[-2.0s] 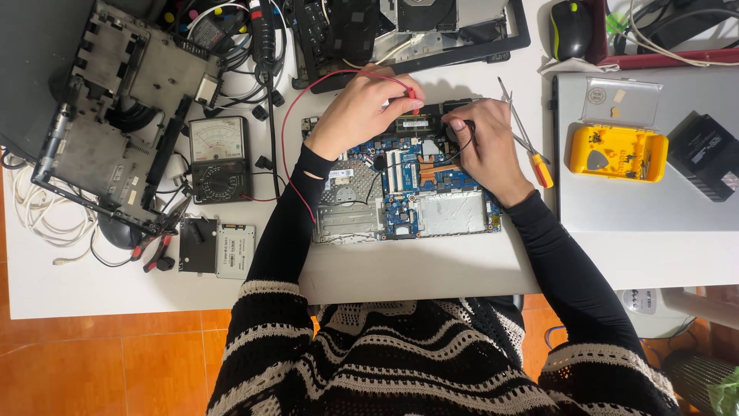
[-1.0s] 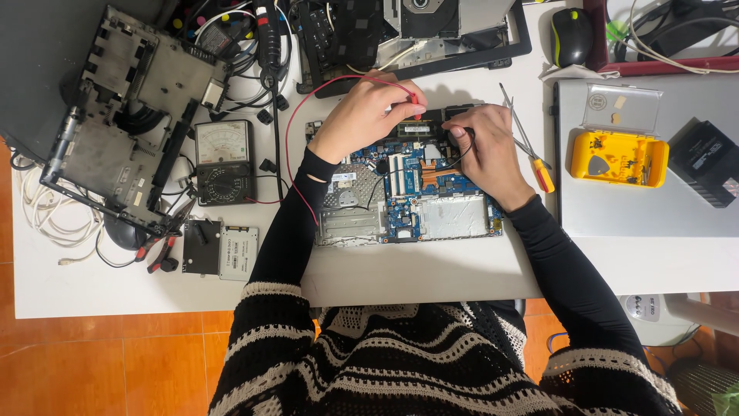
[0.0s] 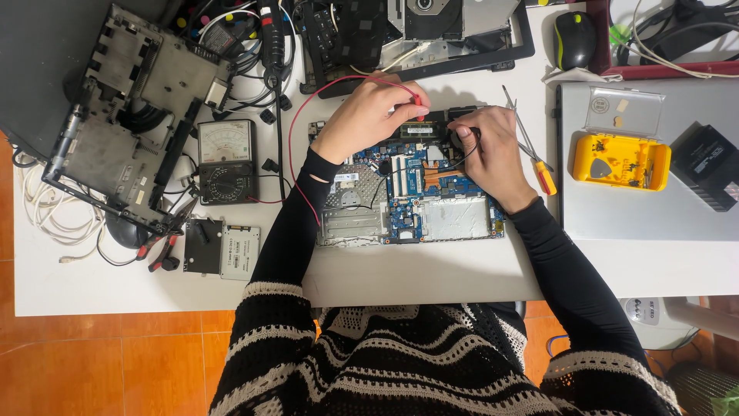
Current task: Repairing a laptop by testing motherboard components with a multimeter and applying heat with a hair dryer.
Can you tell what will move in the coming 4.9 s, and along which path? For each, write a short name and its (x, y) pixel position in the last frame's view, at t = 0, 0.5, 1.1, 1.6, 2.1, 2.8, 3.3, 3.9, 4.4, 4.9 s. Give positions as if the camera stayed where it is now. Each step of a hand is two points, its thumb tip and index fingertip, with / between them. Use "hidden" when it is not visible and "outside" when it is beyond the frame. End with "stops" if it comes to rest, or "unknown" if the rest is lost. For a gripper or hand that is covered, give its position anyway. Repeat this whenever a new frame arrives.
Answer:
red multimeter probe: (418, 105) (417, 105) (418, 106) (416, 107) (319, 83) (326, 114) (331, 118) (333, 118) stops
black multimeter probe: (464, 129) (464, 129) (463, 129) (463, 131) (464, 129) (415, 96) (399, 113) stops
left hand: (426, 112)/(421, 106) (426, 112)/(419, 108) (427, 114)/(418, 110) (425, 113)/(413, 110) (324, 85)/(318, 77) (325, 112)/(324, 107) (330, 115)/(325, 109) (334, 115)/(330, 111) stops
right hand: (458, 127)/(456, 128) (457, 127)/(456, 127) (456, 128)/(454, 129) (457, 129)/(455, 130) (461, 125)/(459, 126) (424, 96)/(419, 94) (397, 111)/(396, 111) (394, 110)/(393, 112) (392, 113)/(392, 115) (391, 116)/(390, 116)

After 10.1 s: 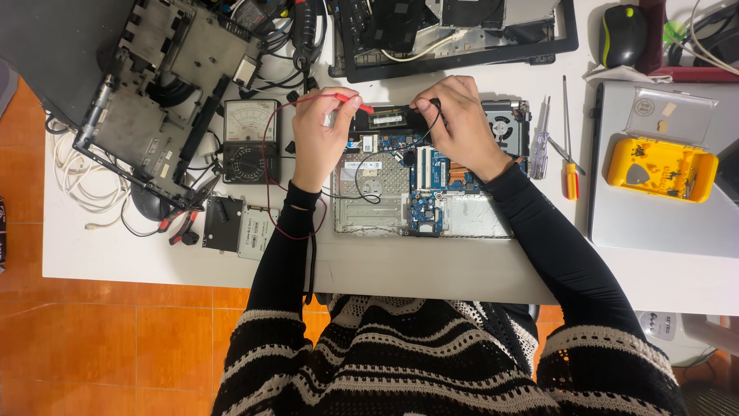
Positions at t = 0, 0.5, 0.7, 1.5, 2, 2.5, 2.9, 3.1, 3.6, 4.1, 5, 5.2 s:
red multimeter probe: (354, 103) (351, 103) (350, 103) (353, 103) (360, 104) (367, 106) (370, 106) (367, 105) (359, 103) (355, 104) (364, 106) (364, 105)
left hand: (357, 99)/(352, 101) (353, 97)/(348, 104) (353, 98)/(348, 104) (355, 100)/(350, 107) (362, 101)/(358, 103) (366, 100)/(365, 99) (370, 103)/(367, 100) (369, 102)/(366, 97) (361, 100)/(357, 97) (359, 100)/(355, 102) (367, 103)/(362, 97) (367, 102)/(362, 96)

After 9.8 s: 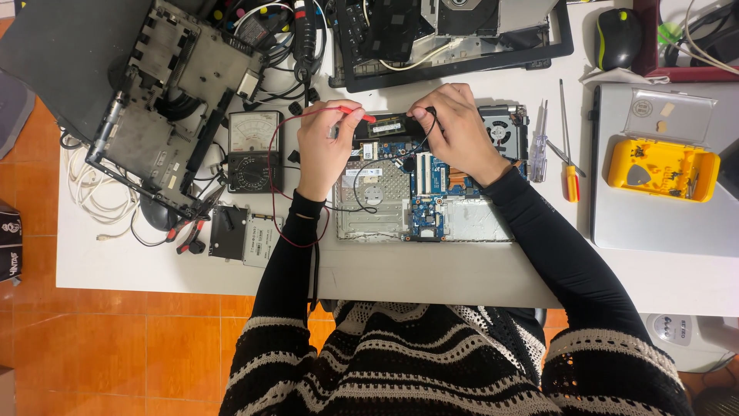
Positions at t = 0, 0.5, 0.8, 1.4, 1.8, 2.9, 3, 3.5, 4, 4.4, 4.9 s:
left hand: (360, 111)/(356, 108) (359, 110)/(355, 110) (357, 110)/(353, 108) (353, 110)/(349, 113) stops

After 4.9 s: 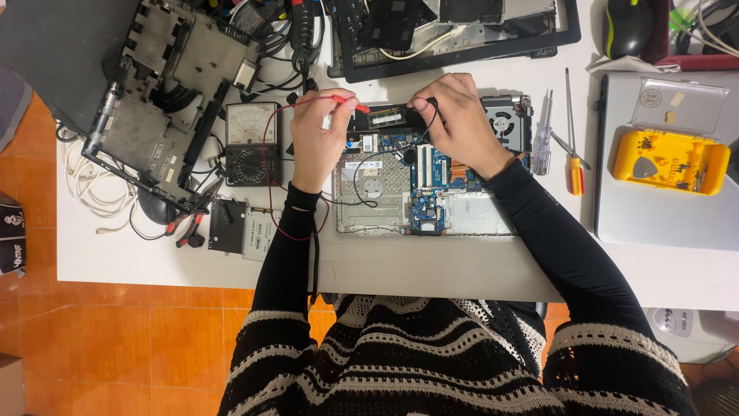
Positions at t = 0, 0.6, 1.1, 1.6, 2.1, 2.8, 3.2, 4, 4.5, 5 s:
red multimeter probe: (351, 104) (359, 107) (362, 105) (361, 101) (358, 95) (356, 73) (355, 73) (376, 75) (359, 103) (296, 117)
black multimeter probe: (420, 103) (419, 103) (419, 102) (419, 101) (417, 92) (415, 92) (416, 88) (416, 64) (384, 55) (340, 102)
left hand: (353, 102)/(347, 108) (361, 103)/(357, 98) (364, 102)/(361, 98) (365, 102)/(362, 94) (364, 100)/(363, 91) (372, 108)/(364, 79) (370, 107)/(364, 77) (414, 151)/(387, 86) (391, 142)/(375, 106) (318, 135)/(310, 119)
right hand: (417, 103)/(418, 106) (416, 104)/(417, 106) (416, 102)/(417, 105) (415, 102)/(414, 102) (417, 100)/(413, 96) (413, 100)/(411, 96) (414, 101)/(408, 88) (421, 114)/(410, 50) (415, 157)/(384, 87) (416, 169)/(364, 122)

